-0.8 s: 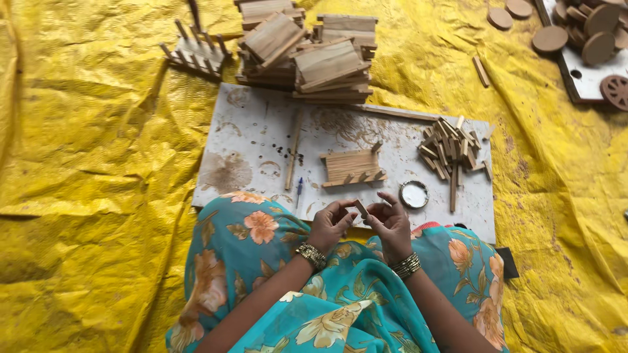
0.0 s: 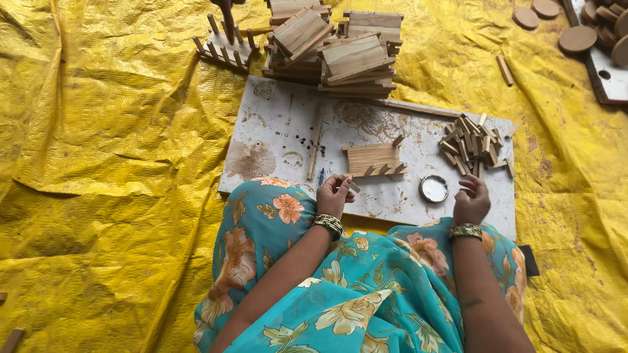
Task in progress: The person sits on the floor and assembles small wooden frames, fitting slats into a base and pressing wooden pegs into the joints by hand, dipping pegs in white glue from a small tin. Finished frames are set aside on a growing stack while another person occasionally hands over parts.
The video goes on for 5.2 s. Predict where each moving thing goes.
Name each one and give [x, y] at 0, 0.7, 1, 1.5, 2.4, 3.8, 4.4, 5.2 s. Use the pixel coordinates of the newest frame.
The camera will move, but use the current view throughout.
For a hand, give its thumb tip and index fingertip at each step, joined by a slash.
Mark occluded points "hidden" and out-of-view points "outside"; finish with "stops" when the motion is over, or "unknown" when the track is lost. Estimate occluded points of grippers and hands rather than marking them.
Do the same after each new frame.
small wooden peg: [350, 185] [342, 185] [344, 185] [352, 190] [359, 189] [351, 178] [337, 164] [350, 166]
left hand: [350, 176]/[351, 177] [341, 180]/[341, 181] [342, 182]/[342, 182] [353, 190]/[350, 186] [357, 191]/[357, 186] [347, 181]/[349, 175] [337, 167]/[331, 143] [350, 171]/[351, 165]
right hand: [463, 187]/[471, 168] [444, 198]/[433, 178] [443, 201]/[430, 179] [455, 197]/[443, 178] [387, 205]/[378, 187] [405, 199]/[389, 178] [450, 185]/[447, 165] [438, 175]/[434, 158]

